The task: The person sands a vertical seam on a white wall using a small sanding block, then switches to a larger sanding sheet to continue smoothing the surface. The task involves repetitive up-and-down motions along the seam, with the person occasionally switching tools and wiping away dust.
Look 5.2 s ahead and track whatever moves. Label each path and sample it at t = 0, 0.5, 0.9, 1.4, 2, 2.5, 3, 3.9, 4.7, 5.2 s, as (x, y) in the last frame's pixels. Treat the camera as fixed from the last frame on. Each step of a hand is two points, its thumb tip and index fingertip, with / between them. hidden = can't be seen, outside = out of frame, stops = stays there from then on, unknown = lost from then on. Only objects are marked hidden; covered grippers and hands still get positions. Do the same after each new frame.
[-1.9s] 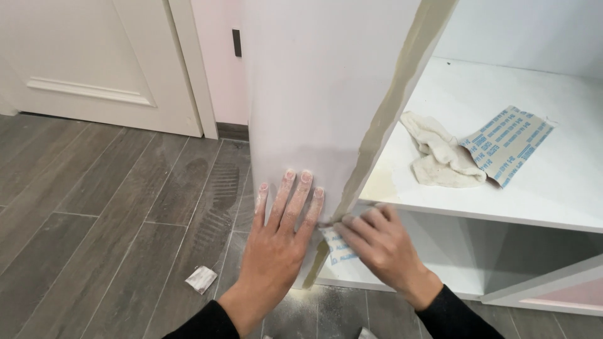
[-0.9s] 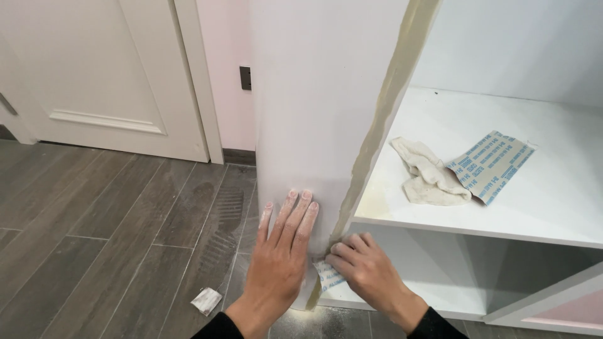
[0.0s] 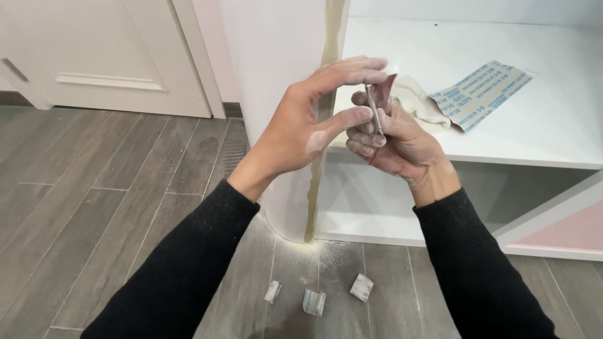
small folded red sandpaper with blue-printed backing: (380, 102) (309, 90) (292, 84) (266, 108) (322, 103) (322, 146) (319, 141) (320, 171) (322, 173) (325, 170)
left hand: (372, 113)/(383, 77) (338, 78)/(333, 65) (312, 77)/(313, 69) (288, 110)/(269, 94) (336, 118)/(340, 100) (323, 144)/(324, 142) (326, 140)/(318, 141) (324, 155)/(320, 160) (326, 162)/(323, 161) (334, 161)/(330, 154)
right hand: (374, 111)/(356, 100) (387, 93)/(353, 102) (447, 26)/(426, 40) (447, 54)/(430, 63) (462, 67)/(447, 75) (467, 80)/(453, 84) (461, 79)/(454, 90) (457, 80)/(449, 91) (413, 93)/(400, 102) (412, 91)/(400, 100)

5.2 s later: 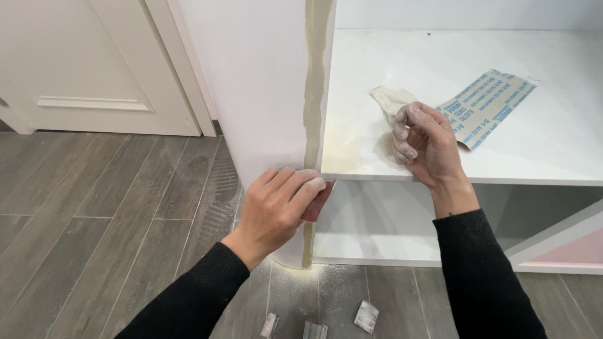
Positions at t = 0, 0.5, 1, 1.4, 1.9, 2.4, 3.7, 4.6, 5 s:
small folded red sandpaper with blue-printed backing: (317, 201) (311, 208) (308, 223) (306, 191) (312, 212) (309, 225) (316, 199) (315, 203) (314, 169)
left hand: (326, 190)/(321, 181) (309, 195)/(310, 193) (310, 208)/(303, 214) (308, 187)/(303, 188) (313, 202)/(310, 199) (312, 210)/(308, 208) (319, 193)/(315, 186) (319, 191)/(320, 185) (316, 162)/(318, 153)
right hand: (410, 107)/(397, 117) (407, 106)/(395, 117) (408, 106)/(394, 116) (409, 107)/(395, 118) (408, 109)/(394, 120) (410, 107)/(397, 118) (415, 110)/(401, 118) (422, 116)/(406, 120) (424, 114)/(406, 119)

